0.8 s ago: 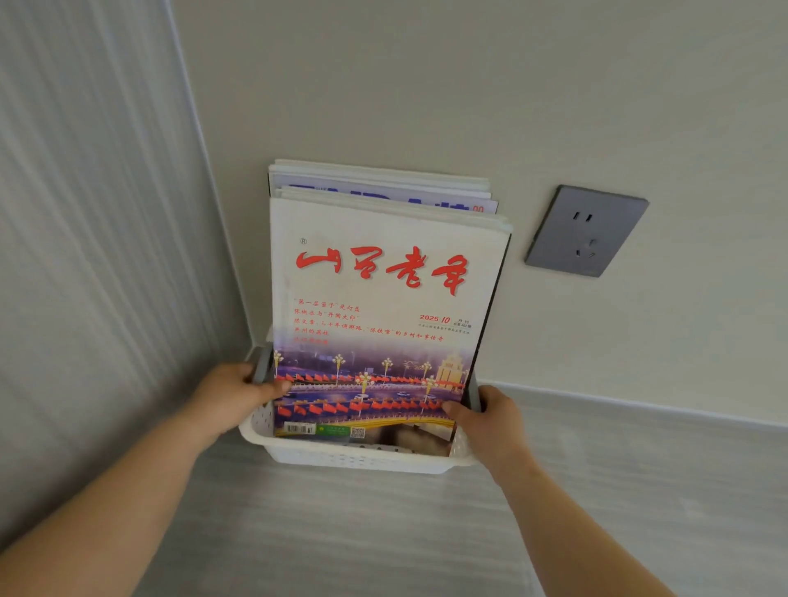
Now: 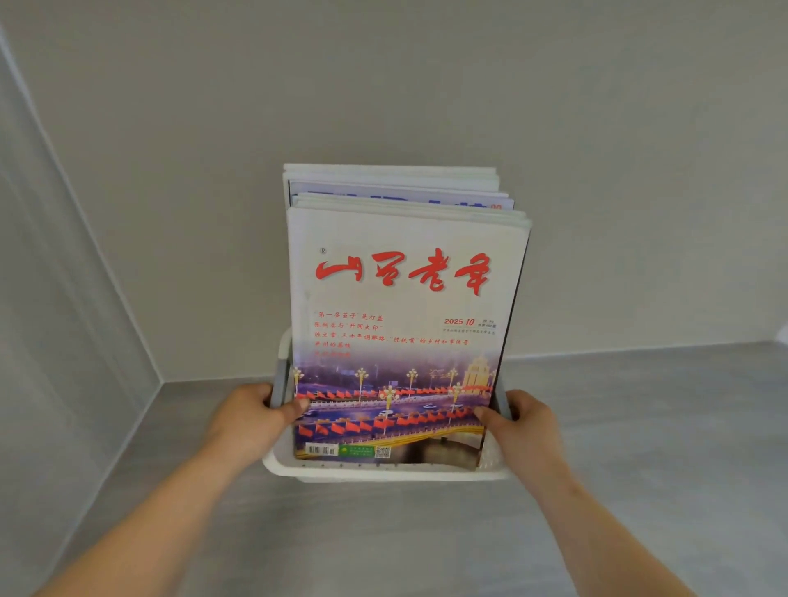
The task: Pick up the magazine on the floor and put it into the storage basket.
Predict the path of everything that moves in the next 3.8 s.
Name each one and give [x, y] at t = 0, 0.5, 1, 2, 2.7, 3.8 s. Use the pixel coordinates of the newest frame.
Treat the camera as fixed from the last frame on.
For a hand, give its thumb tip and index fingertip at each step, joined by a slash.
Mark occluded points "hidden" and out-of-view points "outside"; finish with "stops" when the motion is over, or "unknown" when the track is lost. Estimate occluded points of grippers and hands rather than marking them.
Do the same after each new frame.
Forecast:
white plastic basket of magazines: [394, 345] outside outside outside outside outside
left hand: [309, 394]/[301, 408] [713, 472]/[707, 488] outside outside outside outside
right hand: [475, 406]/[483, 412] outside outside outside outside outside

